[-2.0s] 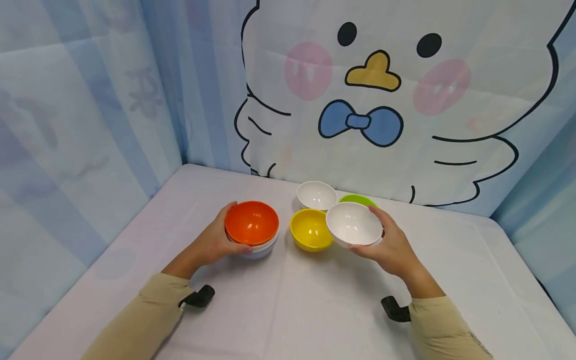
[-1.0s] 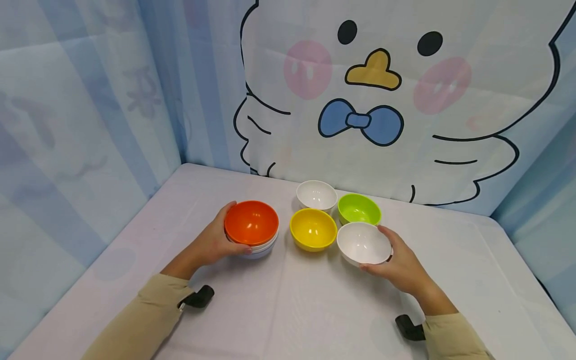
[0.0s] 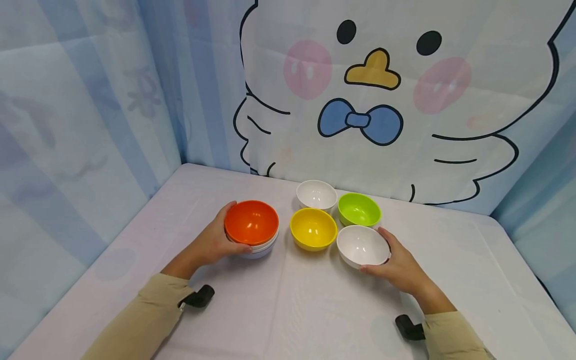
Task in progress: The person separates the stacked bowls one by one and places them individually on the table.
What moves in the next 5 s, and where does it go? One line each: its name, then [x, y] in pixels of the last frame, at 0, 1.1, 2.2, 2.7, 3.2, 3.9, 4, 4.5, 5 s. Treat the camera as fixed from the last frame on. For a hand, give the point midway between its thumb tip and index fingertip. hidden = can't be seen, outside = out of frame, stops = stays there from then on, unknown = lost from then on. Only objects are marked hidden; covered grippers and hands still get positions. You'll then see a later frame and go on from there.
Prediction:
right hand: [369, 245] [367, 241] [369, 236] [355, 220] [301, 213] [259, 220] stops

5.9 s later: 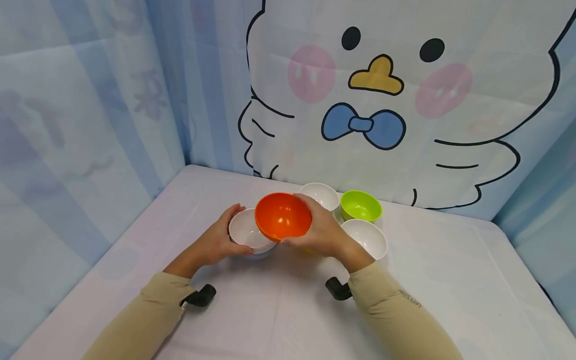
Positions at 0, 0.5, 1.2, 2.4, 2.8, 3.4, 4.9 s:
orange bowl: [284, 217] [318, 233] [326, 252] [322, 275] [319, 277] [317, 278] [313, 279]
right hand: [289, 216] [319, 232] [330, 251] [322, 272] [320, 275] [319, 276] [313, 239]

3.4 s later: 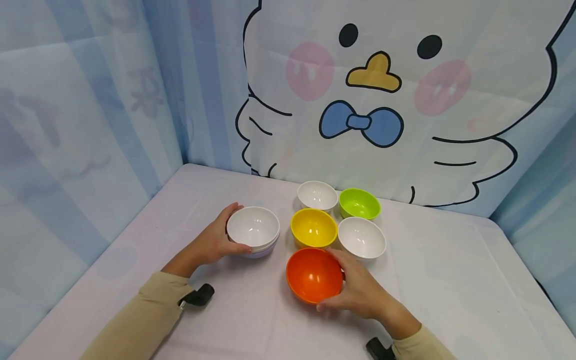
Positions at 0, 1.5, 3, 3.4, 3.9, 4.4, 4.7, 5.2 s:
white bowl: [253, 227] [253, 228] [250, 227] [251, 226] [252, 223] [263, 217] [277, 215] [303, 217]
white bowl: hidden hidden hidden hidden [250, 242] [248, 236] [249, 233] [253, 230]
right hand: [317, 274] [311, 237] [259, 224] [259, 223] [260, 219] [271, 215] [285, 213] [309, 216]

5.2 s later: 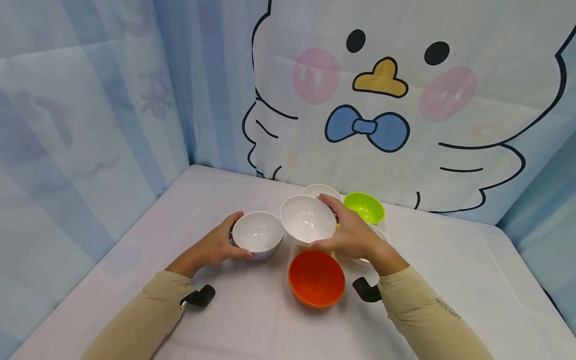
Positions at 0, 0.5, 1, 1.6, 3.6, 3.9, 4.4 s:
white bowl: [308, 220] [339, 237] [353, 253] [366, 267] [375, 292] stops
right hand: [314, 218] [344, 235] [358, 251] [371, 265] [379, 290] stops

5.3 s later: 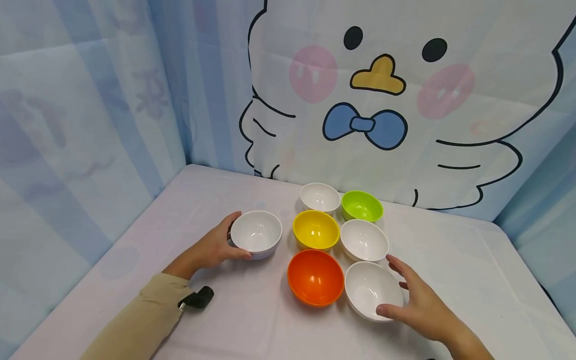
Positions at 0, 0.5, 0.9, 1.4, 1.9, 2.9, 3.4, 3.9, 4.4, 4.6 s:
right hand: [379, 279] [377, 278] [362, 254] [314, 229] [281, 218] [262, 224] [261, 229] stops

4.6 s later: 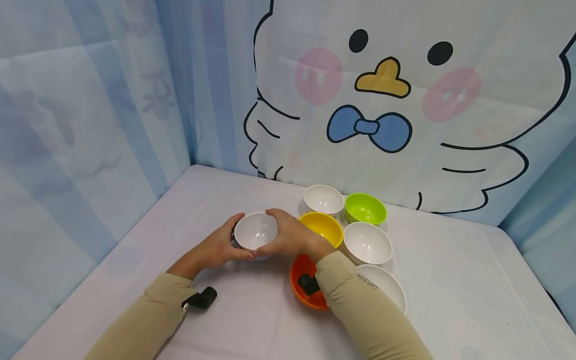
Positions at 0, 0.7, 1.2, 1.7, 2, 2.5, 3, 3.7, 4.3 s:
white bowl: [257, 231] [270, 220] [306, 215] [357, 219] [382, 227] [414, 240] [426, 259] [420, 272] hidden
blue bowl: [258, 255] [255, 242] [259, 237] [262, 238] [266, 241] [270, 245] [272, 248] [272, 248] hidden
left hand: [252, 232] [253, 232] [252, 232] [256, 233] [259, 235] [263, 240] stops
right hand: [263, 230] [276, 218] [309, 214] [359, 218] [383, 225] [414, 241] [429, 257] [424, 270] unknown

